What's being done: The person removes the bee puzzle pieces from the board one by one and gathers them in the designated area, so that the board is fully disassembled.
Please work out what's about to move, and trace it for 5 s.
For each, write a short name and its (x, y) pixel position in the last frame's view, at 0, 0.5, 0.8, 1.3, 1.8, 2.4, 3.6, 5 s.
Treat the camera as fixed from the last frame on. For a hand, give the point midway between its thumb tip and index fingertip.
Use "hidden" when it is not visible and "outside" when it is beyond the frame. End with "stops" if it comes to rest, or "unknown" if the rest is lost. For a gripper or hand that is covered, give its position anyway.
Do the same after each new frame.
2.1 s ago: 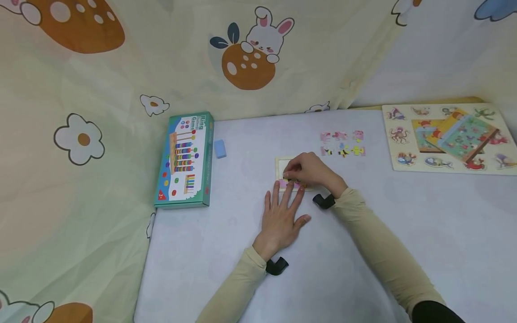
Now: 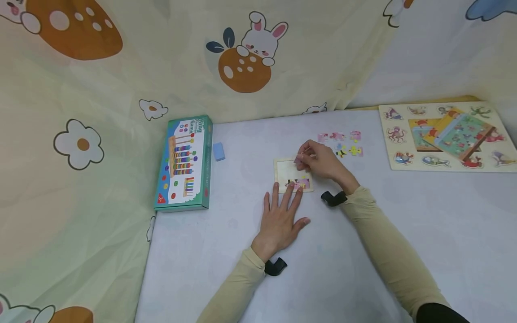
pink corner puzzle piece with yellow-black patch: (300, 162) (312, 157) (320, 159) (326, 165) (325, 166) hidden (326, 166) (326, 166)
pink edge puzzle piece with black markings: (293, 183) (293, 183) (293, 183) (293, 183) (293, 183) (293, 183) (292, 184) (317, 165)
right hand: (301, 156) (316, 155) (326, 159) (332, 168) (332, 168) (312, 169) (293, 184) (320, 163)

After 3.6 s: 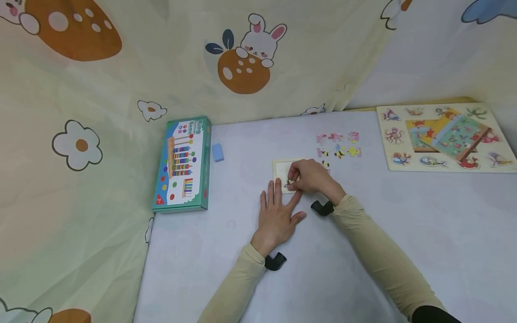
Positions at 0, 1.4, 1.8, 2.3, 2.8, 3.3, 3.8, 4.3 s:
pink edge puzzle piece with black markings: (291, 185) (316, 165) (329, 159) (343, 166) (343, 168) (339, 167) (344, 167) (344, 167)
right hand: (292, 185) (318, 164) (334, 161) (349, 166) (348, 169) (333, 171) (308, 183) (306, 184)

